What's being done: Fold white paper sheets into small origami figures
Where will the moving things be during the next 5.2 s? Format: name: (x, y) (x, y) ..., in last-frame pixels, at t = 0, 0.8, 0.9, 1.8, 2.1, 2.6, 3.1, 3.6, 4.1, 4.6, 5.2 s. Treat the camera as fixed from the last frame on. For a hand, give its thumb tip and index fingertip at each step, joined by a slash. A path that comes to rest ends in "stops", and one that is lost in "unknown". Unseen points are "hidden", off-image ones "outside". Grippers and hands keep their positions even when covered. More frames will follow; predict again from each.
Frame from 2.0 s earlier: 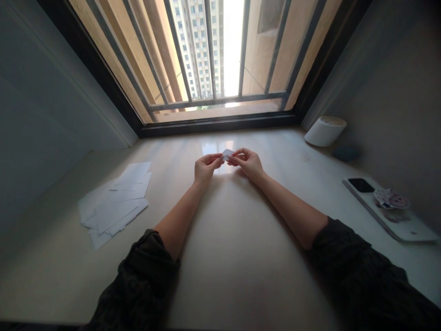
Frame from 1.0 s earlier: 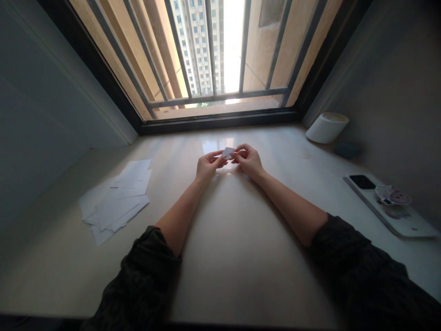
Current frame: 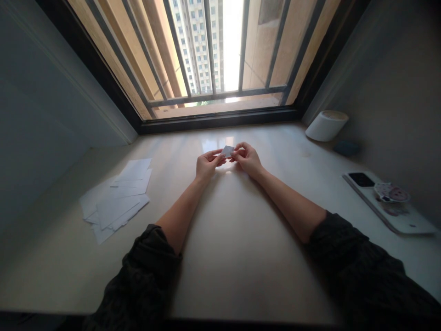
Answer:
left hand: (227, 154)/(224, 149) (227, 153)/(227, 160) (228, 153)/(227, 159) (227, 155)/(226, 162) (229, 155)/(225, 163) (221, 150)/(220, 161) (223, 151)/(224, 161) (222, 150)/(222, 148) (229, 155)/(226, 152) (225, 151)/(222, 149) (228, 153)/(223, 146)
right hand: (230, 151)/(237, 150) (229, 151)/(233, 156) (230, 150)/(233, 155) (232, 148)/(233, 155) (227, 153)/(223, 153) (224, 158)/(225, 153) (224, 158)/(222, 148) (229, 154)/(228, 153) (231, 156)/(226, 156) (225, 159)/(224, 160) (223, 159)/(227, 160)

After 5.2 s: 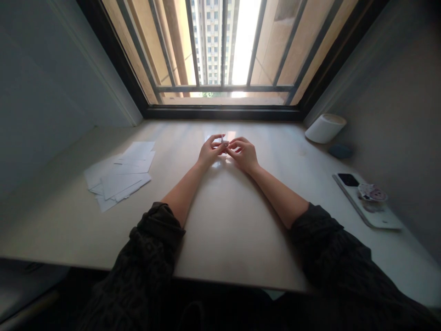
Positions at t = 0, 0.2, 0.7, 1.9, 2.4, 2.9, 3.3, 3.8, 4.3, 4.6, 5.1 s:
left hand: (229, 143)/(225, 137) (228, 143)/(224, 136) (227, 142)/(224, 136) (231, 146)/(229, 145) (229, 141)/(227, 145) (227, 140)/(227, 144) (224, 137)/(224, 143) (228, 141)/(228, 141) stops
right hand: (223, 148)/(227, 150) (224, 147)/(226, 148) (226, 145)/(228, 147) (231, 146)/(228, 140) (230, 146)/(229, 143) (231, 143)/(232, 143) (231, 141)/(230, 142) (230, 144)/(227, 140) (234, 142)/(231, 136) (237, 144)/(230, 133) (229, 144)/(230, 133)

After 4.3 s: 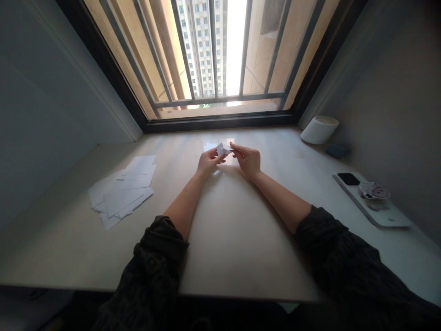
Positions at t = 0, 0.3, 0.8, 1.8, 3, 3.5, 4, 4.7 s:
left hand: (228, 154)/(226, 152) (227, 153)/(226, 149) (228, 152)/(226, 150) (228, 152)/(226, 153) (221, 148)/(224, 151) (218, 147)/(219, 146) (223, 151)/(222, 144) (226, 155)/(226, 150)

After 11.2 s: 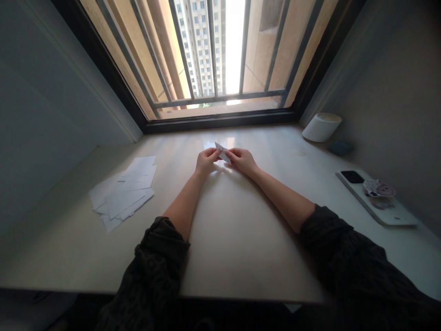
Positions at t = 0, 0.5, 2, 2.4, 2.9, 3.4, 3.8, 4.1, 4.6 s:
left hand: (223, 149)/(223, 153) (219, 145)/(221, 149) (223, 149)/(222, 153) (219, 145)/(220, 149) (215, 144)/(219, 149) (214, 143)/(217, 149) (201, 140)/(210, 146) (216, 144)/(220, 148) (220, 147)/(221, 149)
right hand: (224, 152)/(225, 157) (221, 157)/(226, 164) stops

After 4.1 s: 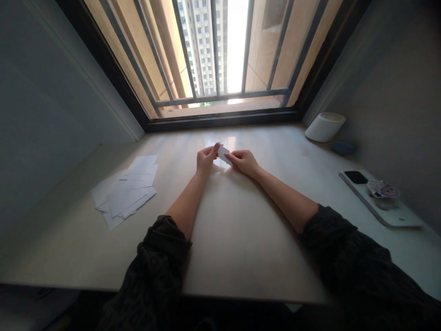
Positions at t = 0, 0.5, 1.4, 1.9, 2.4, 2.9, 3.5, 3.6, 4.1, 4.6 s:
left hand: (218, 143)/(222, 147) (222, 146)/(223, 149) (222, 146)/(225, 150) (222, 145)/(221, 149) (221, 145)/(221, 147) (221, 146)/(220, 147) (220, 145)/(219, 148) (220, 145)/(219, 148) (218, 143)/(217, 152) (216, 143)/(215, 154)

